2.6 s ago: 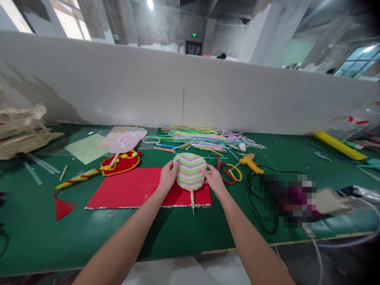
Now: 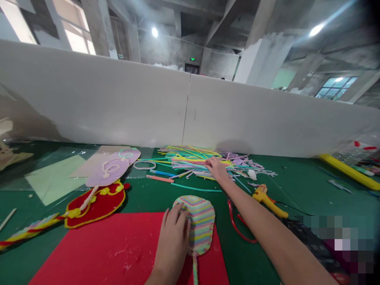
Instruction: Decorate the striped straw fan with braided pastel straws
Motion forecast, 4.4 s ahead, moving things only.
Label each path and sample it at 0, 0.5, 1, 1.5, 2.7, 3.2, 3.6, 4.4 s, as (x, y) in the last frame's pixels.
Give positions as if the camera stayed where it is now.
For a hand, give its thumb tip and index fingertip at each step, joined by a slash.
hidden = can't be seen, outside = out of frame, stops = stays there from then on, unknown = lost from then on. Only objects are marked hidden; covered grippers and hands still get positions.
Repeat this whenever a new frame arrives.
left hand: (185, 221)/(192, 215) (168, 214)/(173, 203) (167, 210)/(170, 202) stops
right hand: (206, 166)/(206, 164) (206, 166)/(206, 167) (211, 165)/(209, 165) (210, 165)/(209, 166) (210, 165)/(208, 165) (213, 163)/(213, 166) (210, 169)/(211, 171) (213, 157)/(211, 160)

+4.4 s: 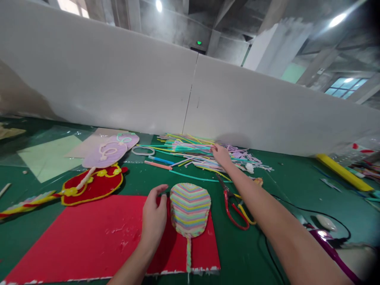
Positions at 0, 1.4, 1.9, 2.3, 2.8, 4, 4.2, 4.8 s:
left hand: (165, 195)/(167, 188) (165, 195)/(167, 187) (166, 196)/(167, 187) (165, 196)/(167, 188) (165, 196)/(167, 188) (156, 189)/(159, 180) (150, 165)/(153, 162) (177, 169)/(178, 161)
right hand: (213, 148)/(210, 150) (206, 163)/(204, 160) (210, 162)/(206, 163) (210, 160)/(206, 159) (209, 159)/(208, 161) (209, 163)/(208, 161) (210, 166)/(210, 161) (204, 171)/(206, 173)

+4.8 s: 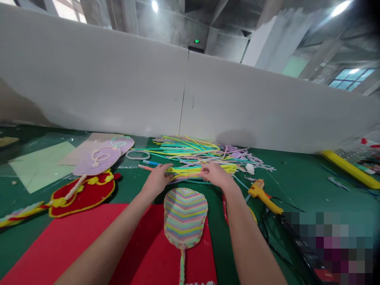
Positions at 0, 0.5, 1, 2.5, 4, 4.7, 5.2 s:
small bunch of pastel straws: (197, 172) (198, 169) (198, 169) (288, 157) (194, 162) (172, 214) (175, 214)
left hand: (172, 174)/(174, 165) (181, 176)/(186, 171) (180, 179)/(187, 171) (191, 175)/(194, 160) (208, 174)/(203, 155) (158, 207)/(164, 203) (153, 206)/(162, 202)
right hand: (200, 175)/(203, 178) (201, 168)/(201, 168) (197, 173)/(197, 172) (304, 148)/(286, 153) (198, 184)/(197, 191) (229, 224)/(230, 215) (206, 238)/(206, 227)

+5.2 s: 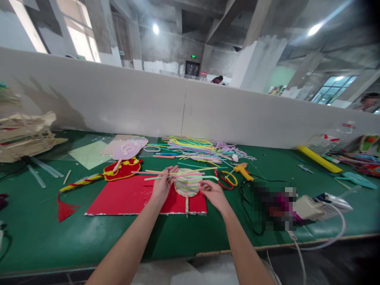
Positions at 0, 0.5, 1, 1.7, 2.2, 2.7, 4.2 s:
small bunch of pastel straws: (181, 175) (188, 175) (190, 174) (195, 172) (197, 172) (197, 173) (203, 175)
left hand: (169, 169)/(173, 169) (184, 177)/(186, 176) (184, 176)/(185, 176) (178, 173)/(179, 173) (176, 172)/(178, 170) (172, 171)/(173, 169) (179, 173)/(179, 172)
right hand: (200, 187)/(200, 184) (201, 171)/(198, 178) (204, 170)/(199, 172) (211, 169)/(205, 172) (213, 169)/(209, 172) (210, 170)/(204, 169) (206, 169)/(200, 172)

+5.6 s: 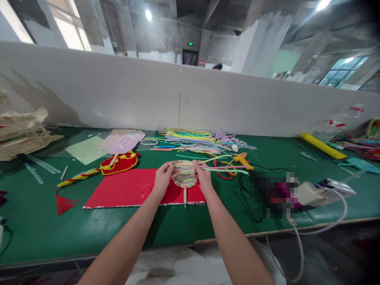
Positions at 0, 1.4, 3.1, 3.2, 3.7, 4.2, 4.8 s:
left hand: (175, 164)/(176, 163) (182, 172)/(181, 176) (184, 172)/(182, 175) (184, 172)/(182, 174) (181, 171)/(180, 172) (180, 171)/(179, 172) (174, 169)/(173, 169)
right hand: (195, 162)/(195, 163) (232, 152)/(228, 166) (190, 161)/(187, 159) (191, 162)/(189, 159) (209, 160)/(206, 154) (225, 159)/(224, 152) (241, 160)/(241, 153)

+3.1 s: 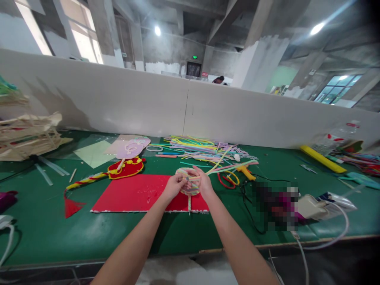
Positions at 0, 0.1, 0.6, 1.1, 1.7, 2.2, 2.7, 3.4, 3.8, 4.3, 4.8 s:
small bunch of pastel straws: (213, 172) (214, 172) (214, 175) (214, 176) (210, 177) (193, 156) (211, 168) (215, 176) (216, 178) (216, 178) (215, 171)
left hand: (191, 179)/(188, 182) (190, 179)/(188, 182) (188, 178)/(186, 179) (187, 178)/(185, 179) (181, 175)/(179, 176) (176, 170)/(174, 169) (192, 182)/(189, 184) (189, 180)/(187, 182) (190, 181)/(187, 183) (190, 181)/(187, 184) (188, 177)/(185, 178)
right hand: (196, 169)/(193, 167) (196, 170)/(194, 167) (214, 168)/(210, 162) (229, 168)/(227, 161) (245, 170)/(244, 163) (231, 180)/(227, 179) (201, 163)/(191, 165) (236, 162)/(227, 165) (238, 165)/(231, 170) (243, 163)/(234, 166) (213, 166)/(209, 167)

